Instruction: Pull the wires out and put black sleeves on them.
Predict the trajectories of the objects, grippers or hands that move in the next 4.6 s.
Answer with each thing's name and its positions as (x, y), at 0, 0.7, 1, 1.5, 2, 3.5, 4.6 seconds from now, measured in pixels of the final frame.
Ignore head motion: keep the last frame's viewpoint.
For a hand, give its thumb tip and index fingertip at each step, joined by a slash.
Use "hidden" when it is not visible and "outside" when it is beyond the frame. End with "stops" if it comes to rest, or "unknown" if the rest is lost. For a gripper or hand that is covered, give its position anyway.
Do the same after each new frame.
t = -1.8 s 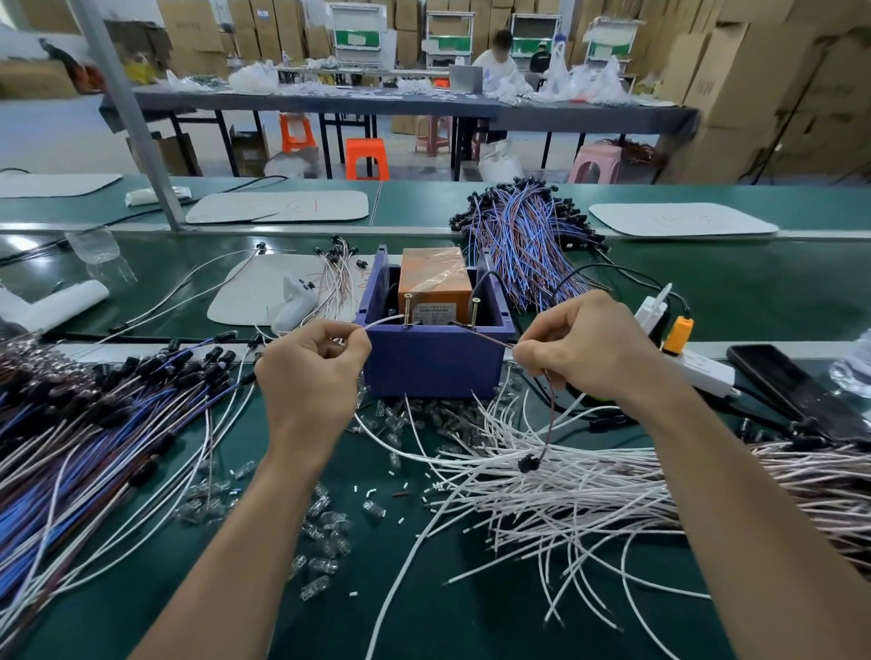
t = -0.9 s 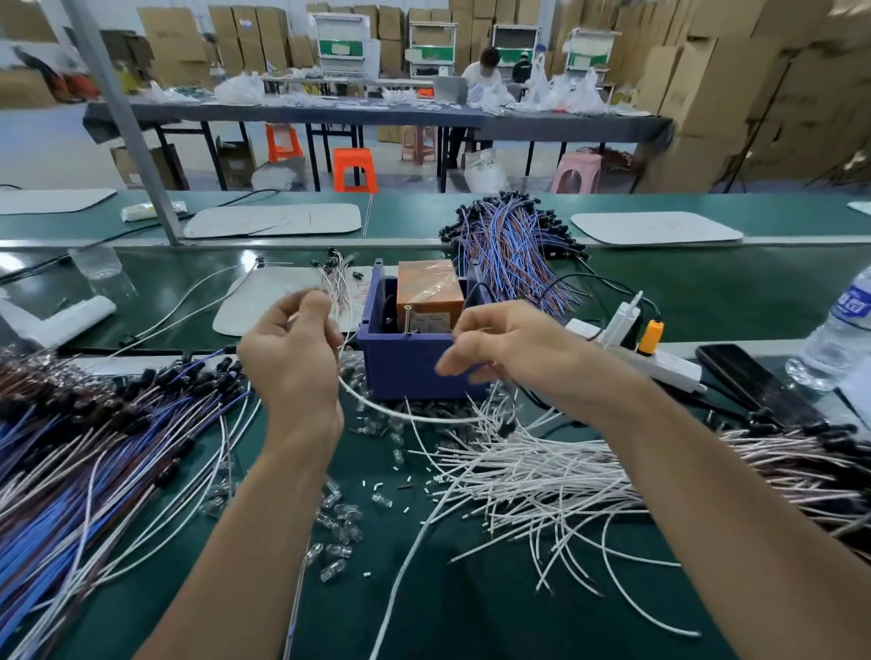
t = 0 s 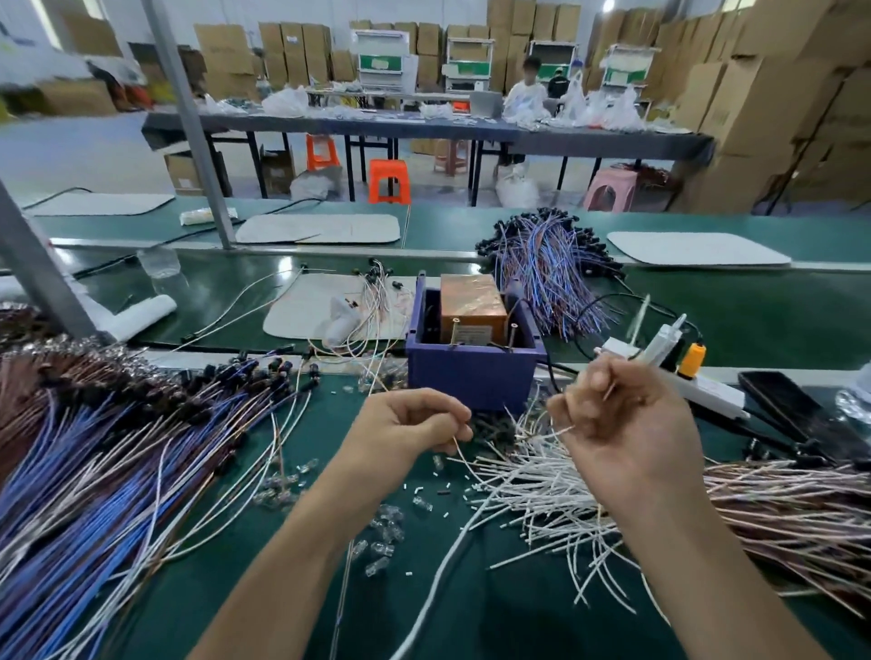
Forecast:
white and brown wire lead with black socket: (561, 430) (564, 413) (499, 453) (458, 458) (460, 463) (471, 474) (507, 454)
left hand: (453, 427)/(469, 423) (497, 428)/(486, 432) (498, 425)/(487, 442) (462, 410)/(456, 467) (457, 423)/(420, 469) (398, 384)/(406, 381) (452, 419)/(443, 422)
right hand: (605, 366)/(606, 383) (575, 478)/(567, 495) (475, 461)/(463, 416) (450, 453)/(450, 482) (446, 462)/(446, 485) (452, 477)/(462, 494) (492, 476)/(494, 452)

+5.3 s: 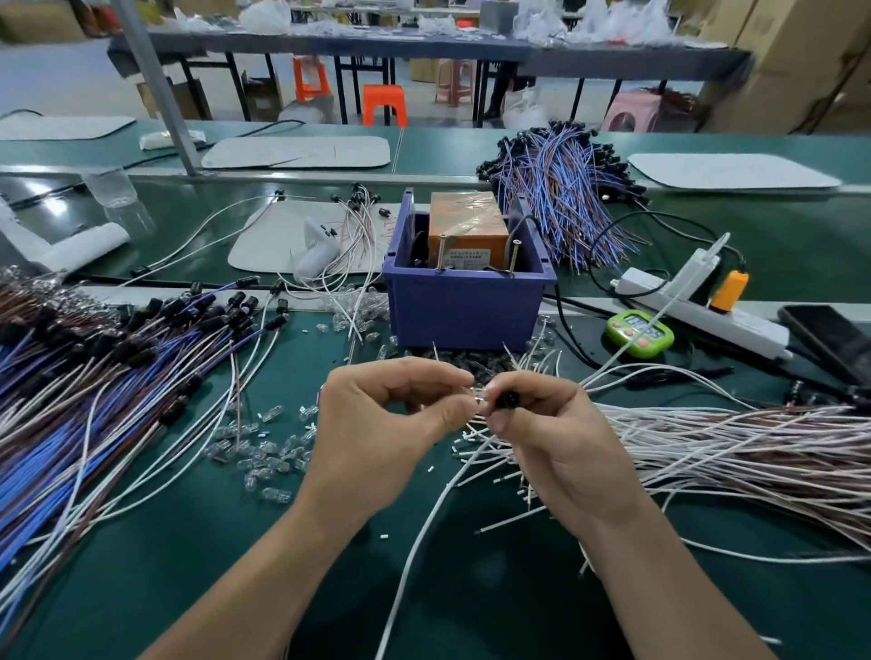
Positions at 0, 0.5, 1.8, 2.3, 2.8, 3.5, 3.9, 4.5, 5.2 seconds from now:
white and brown wire lead with black socket: (508, 400) (473, 395) (470, 391) (474, 399) (471, 394) (467, 398) (472, 404) (473, 401) (466, 399)
left hand: (486, 402)/(473, 373) (454, 406)/(454, 399) (473, 394)/(477, 379) (479, 412)/(482, 398) (479, 407)/(483, 395) (494, 406)/(479, 382) (495, 408)/(479, 356) (499, 411)/(484, 369) (488, 412)/(475, 390)
right hand: (482, 423)/(482, 398) (472, 414)/(450, 362) (483, 400)/(479, 408) (479, 408)/(482, 420) (481, 403)/(479, 411) (460, 399)/(440, 402) (462, 408)/(463, 404) (460, 407)/(459, 397) (456, 409)/(456, 410)

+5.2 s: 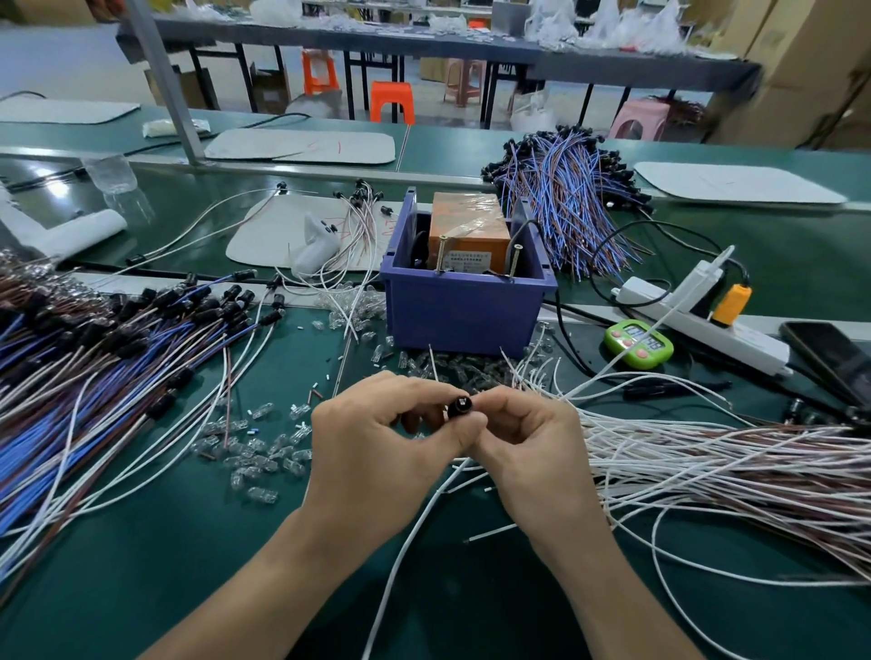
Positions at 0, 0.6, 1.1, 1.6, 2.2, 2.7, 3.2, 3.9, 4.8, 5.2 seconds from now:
left hand: (481, 419)/(469, 396) (487, 406)/(462, 390) (447, 379)/(455, 359) (447, 410)/(461, 402) (444, 411)/(460, 400) (440, 409)/(455, 400) (438, 404)/(451, 392) (442, 419)/(460, 411) (457, 418)/(471, 409) (443, 420)/(464, 417)
right hand: (449, 415)/(449, 415) (451, 404)/(440, 422) (459, 426)/(461, 430) (450, 424)/(448, 441) (452, 417)/(433, 420) (454, 417)/(432, 417) (437, 436)/(429, 424) (454, 421)/(435, 434) (463, 423)/(454, 441) (454, 421)/(434, 433)

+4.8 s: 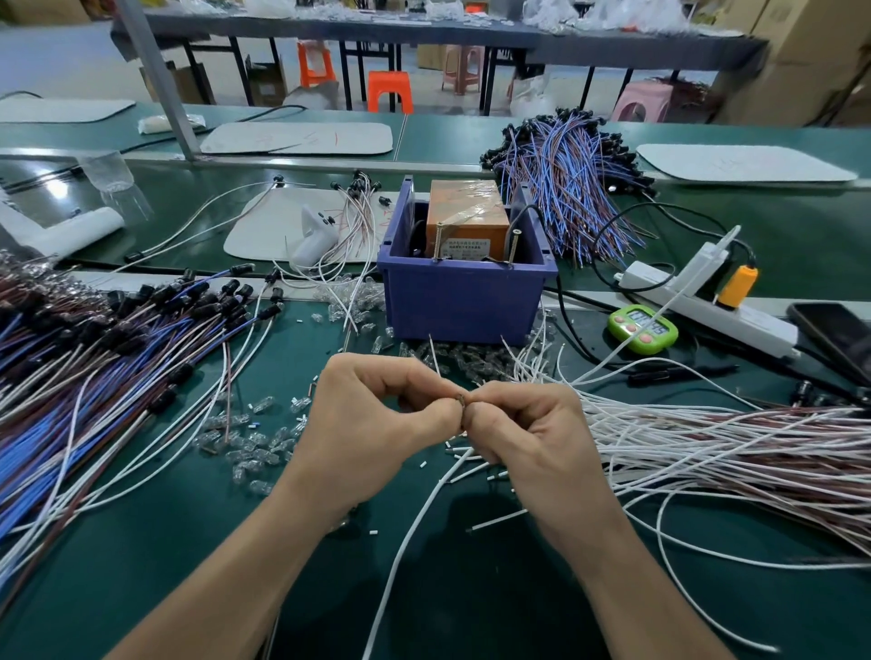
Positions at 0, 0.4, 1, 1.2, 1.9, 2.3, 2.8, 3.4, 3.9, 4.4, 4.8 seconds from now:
white and brown wire lead with black socket: (464, 406) (458, 407) (458, 404) (457, 405) (464, 398) (470, 393) (468, 385) (466, 391) (475, 396) (465, 392) (465, 388)
left hand: (456, 407)/(470, 397) (443, 410)/(464, 405) (443, 409)/(468, 402) (442, 412)/(466, 405) (471, 396)/(471, 351) (479, 403)/(473, 356) (485, 398)/(469, 355) (488, 414)/(484, 364) (486, 409)/(497, 352) (482, 414)/(477, 375) (480, 409)/(475, 373)
right hand: (463, 412)/(453, 430) (454, 411)/(434, 422) (452, 407)/(435, 416) (453, 408)/(434, 417) (468, 389)/(446, 400) (470, 383)/(445, 386) (473, 390)/(459, 366) (457, 394)/(449, 367) (465, 405)/(444, 383) (462, 405)/(448, 383) (460, 401)/(453, 393)

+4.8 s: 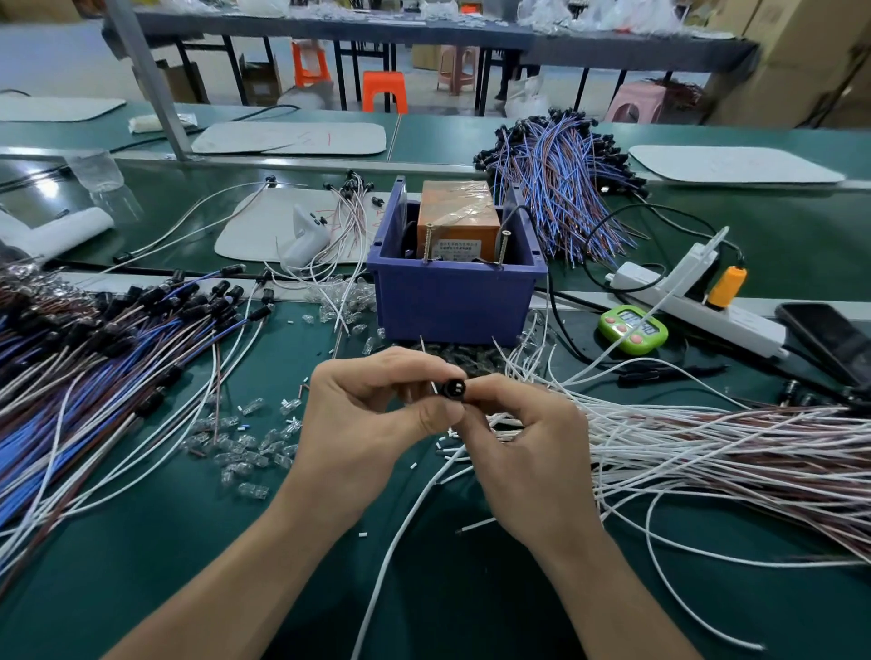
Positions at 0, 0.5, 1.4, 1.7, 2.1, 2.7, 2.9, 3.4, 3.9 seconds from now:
white and brown wire lead with black socket: (453, 389) (459, 391) (460, 397) (456, 401) (459, 415) (461, 397) (456, 389) (458, 402) (463, 409)
left hand: (468, 411)/(462, 375) (478, 414)/(467, 372) (483, 418)/(468, 377) (482, 423)/(462, 383) (486, 431)/(461, 400) (475, 413)/(470, 380) (468, 406)/(464, 372) (473, 411)/(468, 376) (482, 420)/(473, 384)
right hand: (449, 402)/(442, 394) (447, 401)/(449, 396) (455, 404)/(458, 396) (442, 411)/(453, 404) (441, 421)/(444, 414) (440, 414)/(455, 412) (442, 410)/(454, 401) (444, 406)/(451, 403) (447, 411)/(453, 414)

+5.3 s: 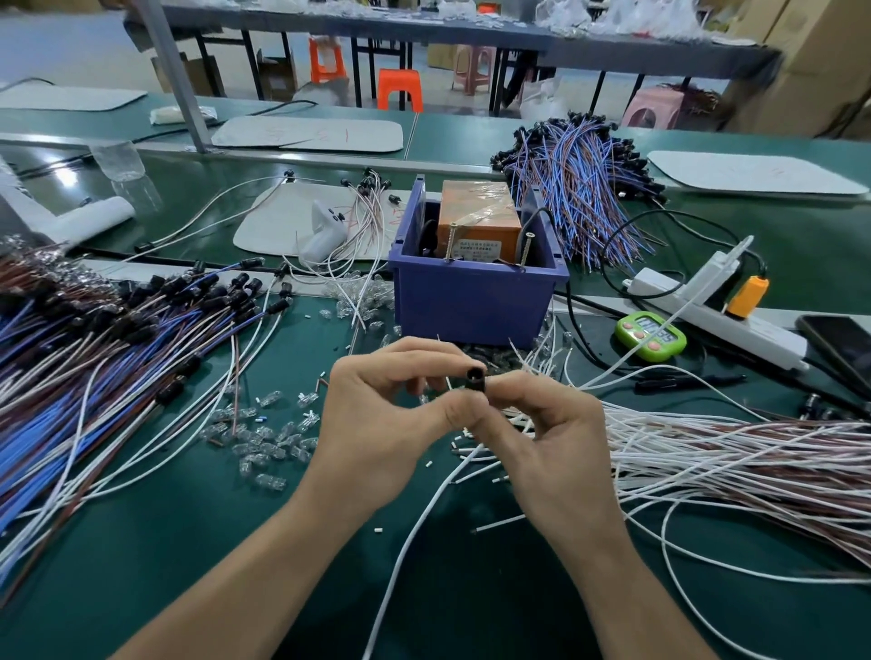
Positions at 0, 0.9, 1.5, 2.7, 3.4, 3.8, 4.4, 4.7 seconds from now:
white and brown wire lead with black socket: (475, 380) (493, 370) (508, 403) (487, 405) (483, 394) (481, 401) (477, 410) (482, 398)
left hand: (498, 404)/(483, 362) (460, 380)/(464, 359) (469, 382)/(459, 366) (473, 399)/(468, 384) (469, 381)/(463, 374) (464, 386)/(463, 383) (470, 408)/(468, 390) (465, 389)/(458, 372)
right hand: (457, 396)/(458, 387) (495, 387)/(475, 363) (514, 424)/(483, 419) (478, 413)/(464, 409) (479, 403)/(463, 389) (478, 411)/(462, 389) (476, 407)/(460, 423) (478, 414)/(466, 371)

